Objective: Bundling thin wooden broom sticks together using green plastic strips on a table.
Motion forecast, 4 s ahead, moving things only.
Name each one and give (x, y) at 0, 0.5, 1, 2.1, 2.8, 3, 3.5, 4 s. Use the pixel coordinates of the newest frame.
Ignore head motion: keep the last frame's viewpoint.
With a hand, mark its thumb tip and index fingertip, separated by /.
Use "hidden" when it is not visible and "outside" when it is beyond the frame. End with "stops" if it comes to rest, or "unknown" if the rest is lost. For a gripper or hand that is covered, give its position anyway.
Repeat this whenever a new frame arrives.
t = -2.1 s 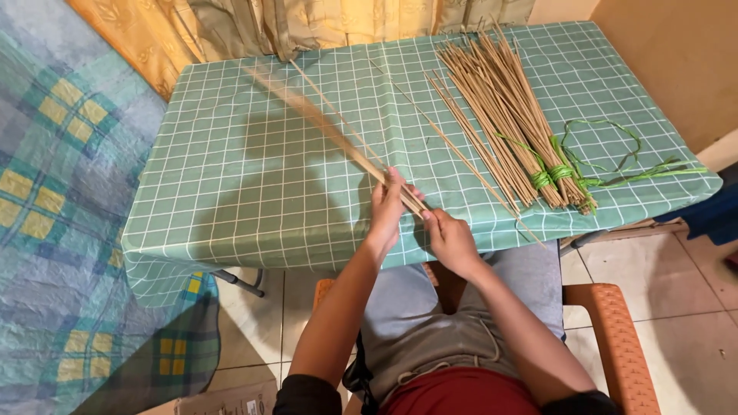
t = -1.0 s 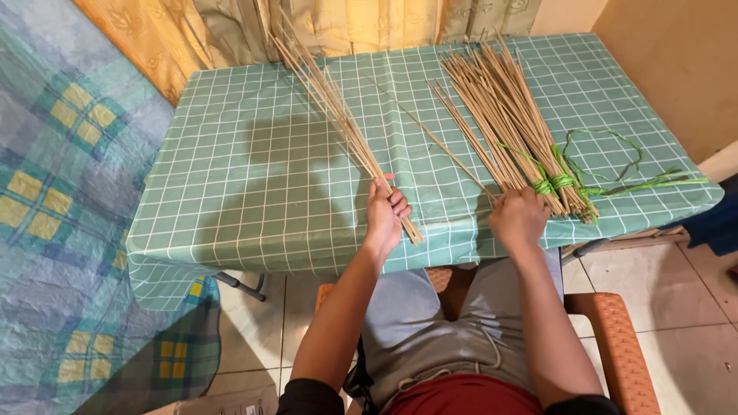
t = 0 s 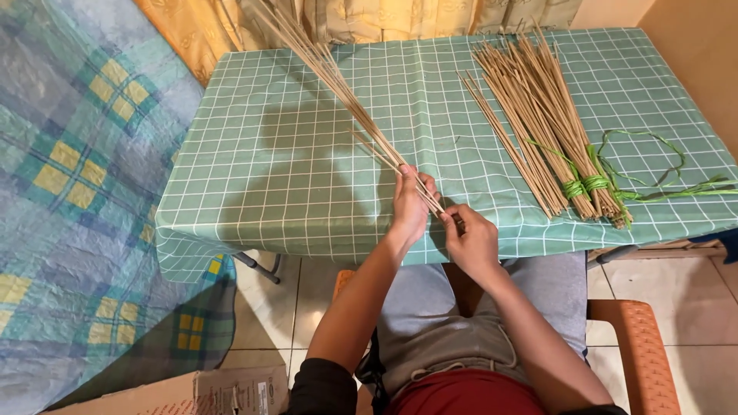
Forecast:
bunch of thin wooden sticks: (357, 113) (331, 144) (344, 147) (358, 124) (346, 142) (345, 139) (377, 136) (360, 126)
thin wooden stick: hidden hidden (508, 144) (503, 133) (357, 163) hidden hidden hidden
left hand: (400, 166)/(416, 172) (379, 155)/(387, 185) (399, 169)/(405, 194) (380, 166)/(409, 189) (401, 160)/(417, 183) (382, 163)/(403, 189) (393, 177)/(428, 204) (380, 171)/(415, 193)
right hand: (444, 216)/(447, 217) (484, 199)/(467, 213) (522, 202)/(484, 203) (560, 192)/(560, 196) (450, 221)/(451, 221) (450, 220)/(451, 223) (477, 198)/(474, 198) (533, 205)/(541, 203)

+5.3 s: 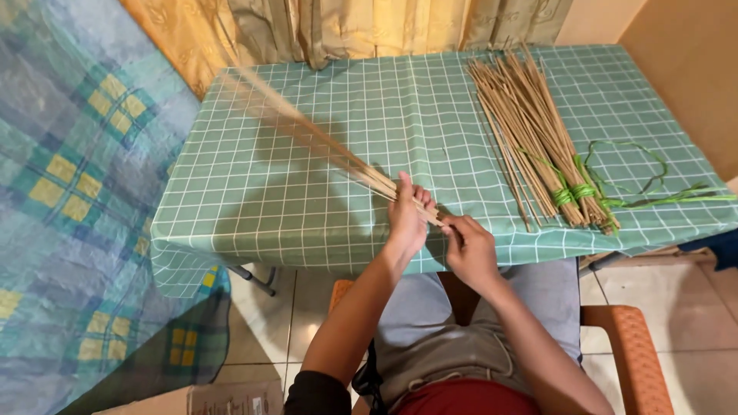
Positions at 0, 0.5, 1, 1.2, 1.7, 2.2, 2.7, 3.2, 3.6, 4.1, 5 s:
bunch of thin wooden sticks: (337, 150) (365, 156) (361, 140) (357, 142) (345, 148) (345, 159) (336, 151) (331, 147) (324, 148) (337, 156) (336, 153)
thin wooden stick: (505, 167) (505, 167) (500, 156) (465, 159) (369, 193) hidden hidden hidden hidden hidden hidden
pair of thin wooden sticks: hidden hidden hidden hidden hidden hidden hidden (497, 150) (484, 130) (329, 185) hidden
left hand: (399, 171)/(415, 192) (407, 188)/(429, 221) (376, 185)/(416, 203) (375, 182)/(413, 201) (396, 172)/(415, 193) (398, 177)/(410, 210) (403, 180)/(410, 209) (404, 181)/(406, 208) (400, 180)/(404, 203) (401, 172)/(419, 197) (412, 185)/(410, 212)
right hand: (444, 226)/(442, 227) (479, 219)/(452, 218) (511, 213)/(521, 210) (519, 212)/(522, 212) (443, 228)/(441, 229) (493, 225)/(467, 225) (523, 214)/(537, 204) (517, 213)/(525, 212) (534, 204)/(534, 205) (439, 233)/(444, 238) (527, 210)/(536, 194)

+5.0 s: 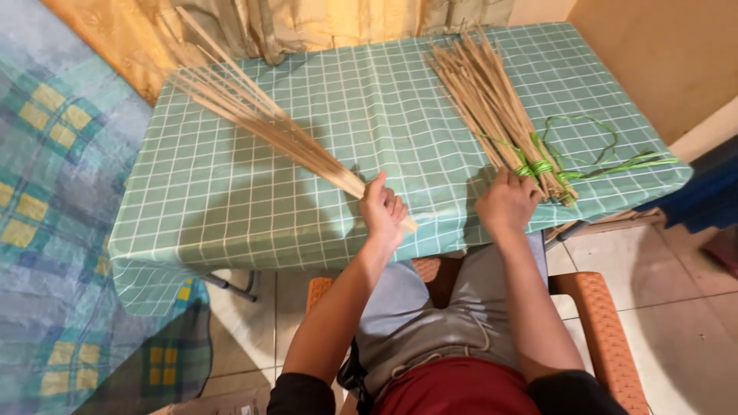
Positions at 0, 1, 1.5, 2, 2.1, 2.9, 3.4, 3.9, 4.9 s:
thin wooden stick: hidden (448, 146) (435, 147) (384, 144) (376, 165) hidden hidden hidden hidden
thin wooden stick: hidden (460, 130) (468, 124) (450, 103) (426, 120) hidden hidden hidden hidden
thin wooden stick: hidden hidden hidden (470, 127) (470, 127) (470, 127) (459, 115) (457, 121) hidden
left hand: (380, 173)/(381, 200) (374, 172)/(371, 200) (372, 173)/(370, 199) (356, 166)/(372, 177) (359, 168)/(373, 172) (363, 169)/(379, 203) (379, 171)/(380, 200) (374, 171)/(377, 198) (367, 169)/(371, 197)
right hand: (495, 189)/(502, 173) (490, 198)/(496, 195) (481, 193)/(489, 195) (470, 185)/(459, 178) (445, 195)/(434, 185) (469, 206)/(437, 201) (491, 183)/(496, 165) (491, 181)/(495, 183) (499, 169)/(509, 167)

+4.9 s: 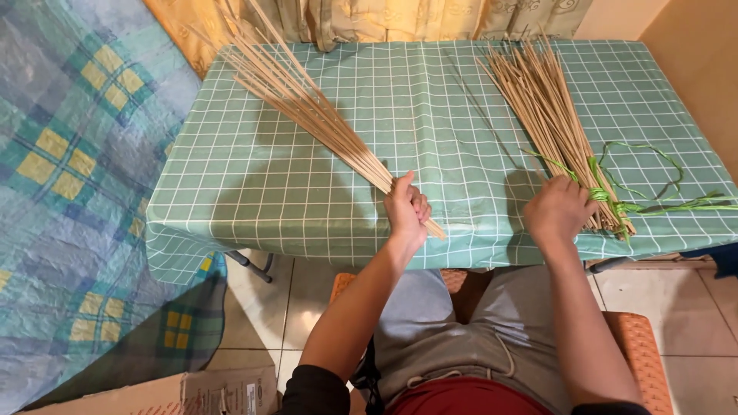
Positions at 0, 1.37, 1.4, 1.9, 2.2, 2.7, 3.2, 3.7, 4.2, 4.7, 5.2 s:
bunch of thin wooden sticks: (334, 133) (348, 132) (349, 134) (345, 129) (344, 130) (341, 131) (351, 118) (413, 105) (359, 100) (341, 144) (352, 104)
green plastic strip: (650, 171) (650, 171) (650, 171) (650, 171) (650, 171) (650, 171) (650, 171) (650, 171) (664, 158) (673, 44) (459, 232)
left hand: (409, 172)/(409, 201) (417, 166)/(417, 203) (416, 167)/(416, 204) (414, 169)/(409, 197) (412, 169)/(406, 195) (409, 168)/(403, 193) (419, 168)/(411, 193) (470, 185)/(454, 209) (442, 184)/(431, 208) (427, 197)/(419, 226) (407, 151)/(421, 169)
right hand: (545, 190)/(556, 189) (490, 200)/(469, 212) (489, 201)/(469, 213) (487, 204)/(476, 216) (496, 201)/(489, 211) (527, 207)/(542, 202) (578, 208)/(590, 195) (636, 204)/(621, 206) (702, 169)/(688, 166) outside (494, 272)/(493, 277)

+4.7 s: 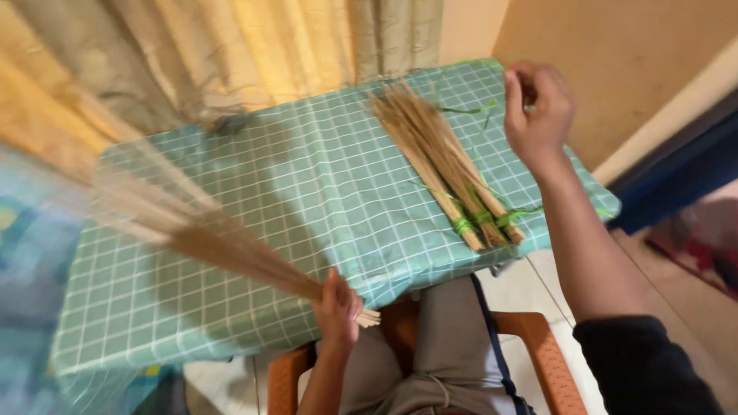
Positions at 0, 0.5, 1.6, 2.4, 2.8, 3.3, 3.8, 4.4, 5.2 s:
bunch of thin wooden sticks: (236, 251) (237, 209) (243, 231) (254, 269) (262, 294) (241, 295) (228, 301) (230, 270) (246, 269)
green plastic strip: (479, 106) (369, 299) (362, 243) (367, 256) (395, 253) (350, 283) (344, 270) (358, 277) (357, 286)
left hand: (336, 271)/(336, 301) (305, 233)/(323, 245) (316, 254)/(325, 292) (350, 265)/(359, 269) (321, 256)/(347, 254) (314, 254)/(334, 245) (316, 256)/(333, 257) (337, 258)/(348, 263) (338, 260)/(352, 265)
right hand: (513, 72)/(510, 76) (406, 330)/(405, 337) (377, 249)/(380, 267) (363, 292)/(383, 278) (400, 243)/(393, 256) (360, 310)/(350, 305) (358, 315)/(353, 313) (388, 278)/(374, 277) (381, 338)/(387, 340)

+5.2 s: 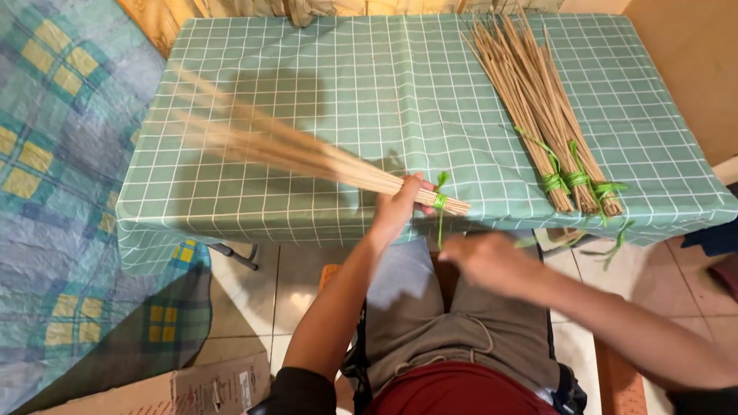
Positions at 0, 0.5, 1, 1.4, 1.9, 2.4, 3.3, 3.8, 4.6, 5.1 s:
bunch of thin wooden sticks: (323, 161) (308, 166) (318, 175) (320, 176) (332, 192) (327, 167) (332, 178) (341, 175) (321, 189) (325, 191)
green plastic strip: (439, 204) (446, 198) (447, 200) (463, 219) (456, 203) (460, 212) (442, 195) (447, 199) (450, 200) (458, 198)
left hand: (418, 177)/(428, 188) (421, 179)/(433, 190) (421, 182)/(432, 191) (439, 192)/(447, 205) (427, 181)/(441, 192) (436, 181)/(444, 195) (415, 171)/(424, 181) (422, 173)/(428, 184) (430, 182)/(436, 180) (446, 193)/(442, 190)
right hand: (452, 262)/(457, 266) (464, 222)/(457, 214) (456, 239)/(448, 236) (473, 281)/(467, 279) (472, 268)/(463, 269) (449, 269)/(459, 274) (454, 247)/(447, 253) (448, 210)/(441, 210) (454, 192)/(463, 193) (462, 193)/(482, 199)

